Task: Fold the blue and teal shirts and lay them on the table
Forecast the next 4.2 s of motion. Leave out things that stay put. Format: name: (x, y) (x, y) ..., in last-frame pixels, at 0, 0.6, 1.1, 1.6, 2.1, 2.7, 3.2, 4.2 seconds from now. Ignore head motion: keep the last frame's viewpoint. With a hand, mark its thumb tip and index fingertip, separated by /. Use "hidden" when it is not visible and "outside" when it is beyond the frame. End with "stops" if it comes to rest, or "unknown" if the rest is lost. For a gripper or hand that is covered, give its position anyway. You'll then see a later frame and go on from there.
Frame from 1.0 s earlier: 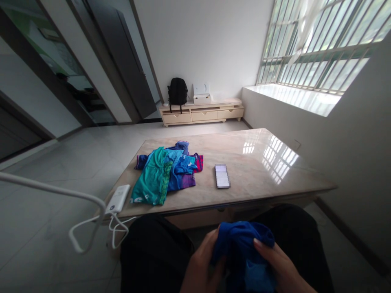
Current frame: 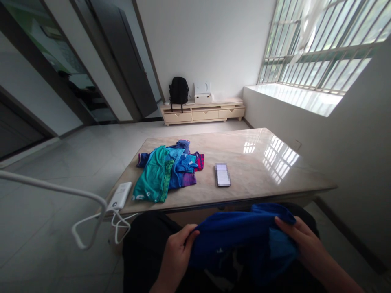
blue shirt: (244, 243) (224, 257) (231, 261) (232, 262) (239, 249) (244, 238) (239, 246) (230, 245)
left hand: (199, 230)/(201, 232) (247, 279)/(254, 281) (225, 261)/(224, 267) (233, 261)/(232, 267) (203, 253)/(212, 247) (190, 245)/(197, 240) (188, 242)/(192, 239) (229, 254)/(231, 244)
right hand: (273, 215)/(271, 218) outside/(220, 242) (239, 257)/(236, 263) (231, 272)/(226, 260) (259, 225)/(258, 228) (290, 214)/(283, 209) (287, 221)/(282, 217) (232, 246)/(228, 267)

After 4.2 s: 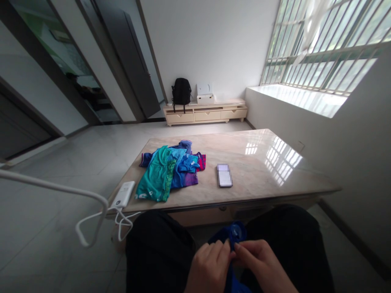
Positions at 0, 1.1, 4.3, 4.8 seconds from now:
blue shirt: (231, 244) (235, 247) (237, 246) (240, 240)
left hand: (230, 253)/(232, 243) (218, 214)/(223, 223) (223, 245)/(237, 246) (219, 241)/(210, 226)
right hand: (233, 245)/(229, 266) (244, 242)/(245, 247) (243, 228)/(236, 229) (250, 224)/(246, 223)

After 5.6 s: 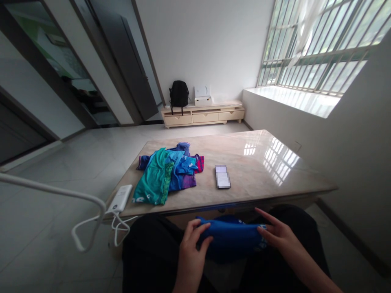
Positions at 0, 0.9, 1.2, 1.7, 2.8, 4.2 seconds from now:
blue shirt: (233, 238) (231, 238) (230, 243) (280, 221) (260, 162) (261, 164)
left hand: (209, 234)/(209, 225) (204, 238)/(212, 236) (204, 240)/(211, 239) (251, 168)/(254, 161) (180, 178)/(178, 169) (173, 170)/(172, 166)
right hand: (258, 225)/(256, 209) (255, 230)/(254, 216) (256, 229)/(255, 230) (342, 171)/(347, 158) (257, 174)/(254, 172) (230, 172)/(227, 171)

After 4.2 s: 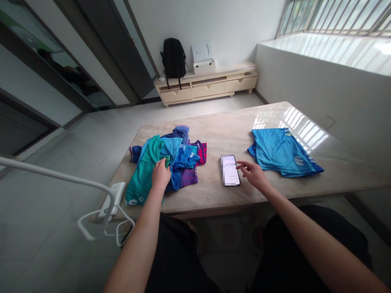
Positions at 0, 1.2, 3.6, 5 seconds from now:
teal shirt: (145, 169) (218, 271) (253, 261) outside
left hand: (168, 165)/(166, 159) (196, 253)/(191, 239) (89, 269)/(82, 265) outside
right hand: (240, 167)/(236, 163) (224, 263)/(229, 259) unknown

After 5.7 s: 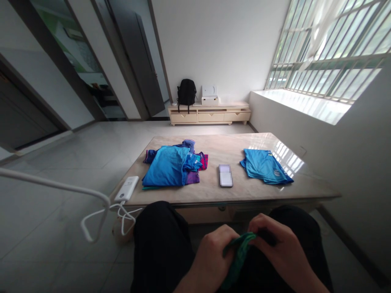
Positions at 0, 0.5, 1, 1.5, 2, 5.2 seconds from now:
teal shirt: (239, 254) (240, 245) (241, 231) (244, 237) (245, 238) (194, 225)
left hand: (236, 247)/(244, 250) (217, 245)/(225, 247) (200, 229)/(207, 221) (191, 244)/(205, 229) (193, 235)/(187, 228) outside
right hand: (249, 236)/(254, 239) (263, 226)/(268, 229) (284, 212)/(288, 207) (295, 223)/(295, 218) (296, 226)/(298, 223) (251, 269)/(248, 265)

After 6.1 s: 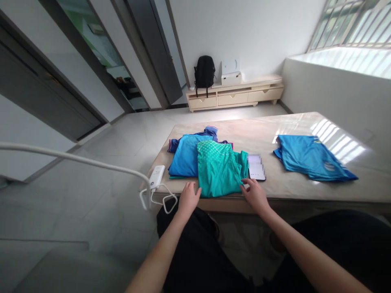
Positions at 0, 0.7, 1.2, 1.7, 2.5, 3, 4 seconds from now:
teal shirt: (220, 168) (220, 170) (219, 170) (222, 176) (294, 254) (374, 52) (310, 157)
left hand: (200, 187)/(199, 184) (201, 191)/(199, 191) (198, 188)/(197, 189) (200, 195)/(199, 196) (232, 206)/(229, 198) (308, 46)/(318, 32) (263, 175)/(263, 176)
right hand: (240, 185)/(240, 182) (239, 187)/(240, 188) (242, 182)/(242, 183) (245, 188)/(244, 188) (353, 219)/(336, 205) outside (350, 180)/(351, 178)

